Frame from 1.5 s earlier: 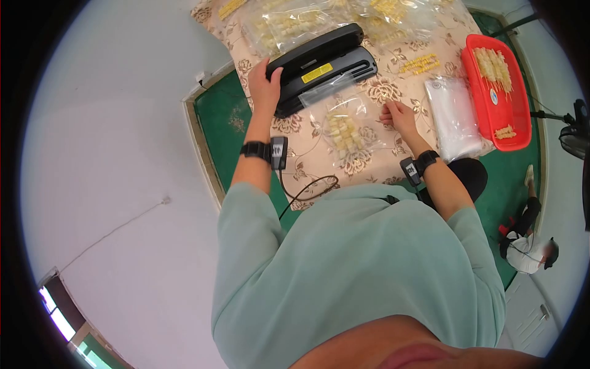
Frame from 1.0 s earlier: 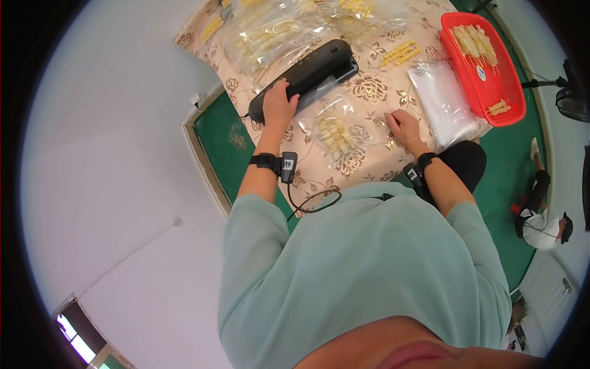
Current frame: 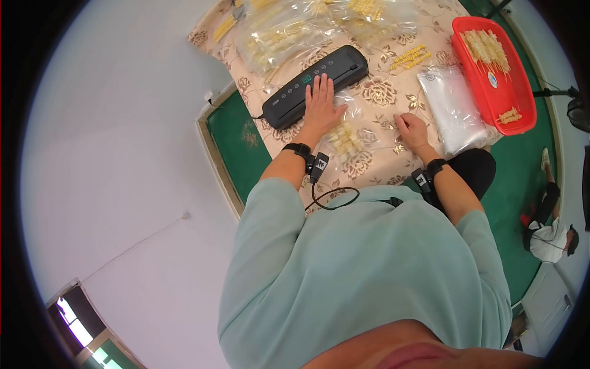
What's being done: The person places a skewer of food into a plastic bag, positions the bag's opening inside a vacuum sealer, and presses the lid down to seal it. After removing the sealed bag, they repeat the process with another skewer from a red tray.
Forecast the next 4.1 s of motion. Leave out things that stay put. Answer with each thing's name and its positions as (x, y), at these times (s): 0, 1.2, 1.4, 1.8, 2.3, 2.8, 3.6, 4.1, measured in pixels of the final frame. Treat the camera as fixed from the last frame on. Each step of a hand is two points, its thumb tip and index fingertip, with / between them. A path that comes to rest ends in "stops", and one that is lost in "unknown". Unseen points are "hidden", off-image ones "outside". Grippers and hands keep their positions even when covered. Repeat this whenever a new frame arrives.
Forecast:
right hand: (397, 118)/(400, 123) (401, 90)/(401, 79) (462, 127)/(461, 124) (467, 169)/(473, 165) (473, 165)/(477, 163) (472, 158)/(475, 157) (474, 153)/(476, 152) (475, 153)/(476, 153)

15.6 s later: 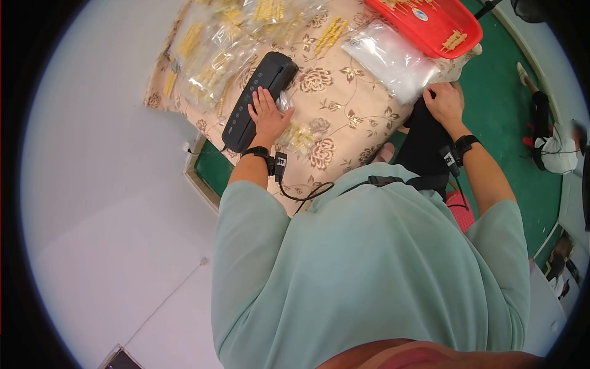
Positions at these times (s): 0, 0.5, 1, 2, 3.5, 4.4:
right hand: (427, 90)/(430, 91) (429, 92)/(431, 93) (439, 95)/(440, 96) (425, 90)/(429, 93) (448, 101)/(451, 107) (447, 104)/(449, 110)

